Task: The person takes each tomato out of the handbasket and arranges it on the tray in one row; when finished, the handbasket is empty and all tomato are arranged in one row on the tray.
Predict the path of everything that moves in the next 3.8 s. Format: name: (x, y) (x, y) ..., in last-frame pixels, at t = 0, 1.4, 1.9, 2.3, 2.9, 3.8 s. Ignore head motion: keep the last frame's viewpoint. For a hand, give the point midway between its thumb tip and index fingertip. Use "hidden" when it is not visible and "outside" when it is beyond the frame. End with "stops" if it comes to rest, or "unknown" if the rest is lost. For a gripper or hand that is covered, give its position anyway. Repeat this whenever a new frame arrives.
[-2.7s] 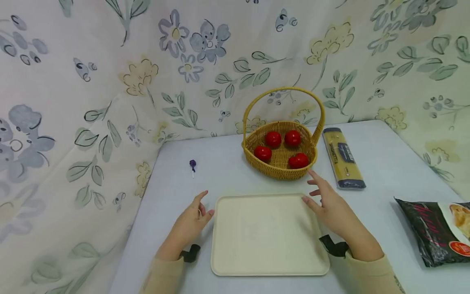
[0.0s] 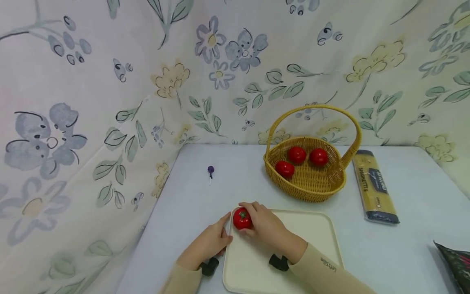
red tomato: (284, 169) (287, 171) (288, 163) (269, 213) (266, 223) (267, 222)
right hand: (240, 221) (285, 168) (283, 164) (264, 216) (261, 226) (292, 149)

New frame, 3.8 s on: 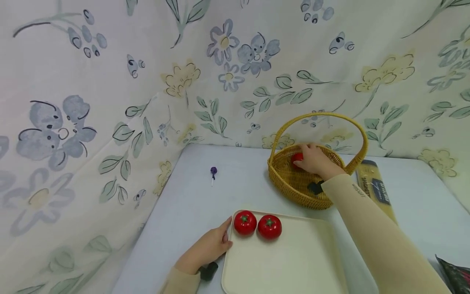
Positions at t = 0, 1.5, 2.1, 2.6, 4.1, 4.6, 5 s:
red tomato: (298, 159) (298, 163) (301, 226) (296, 228) stops
red tomato: (324, 164) (324, 164) (324, 164) (324, 164) (321, 162) (315, 172) (316, 164)
right hand: (297, 154) (293, 162) (302, 226) (298, 228) (319, 160) (313, 173) (314, 165)

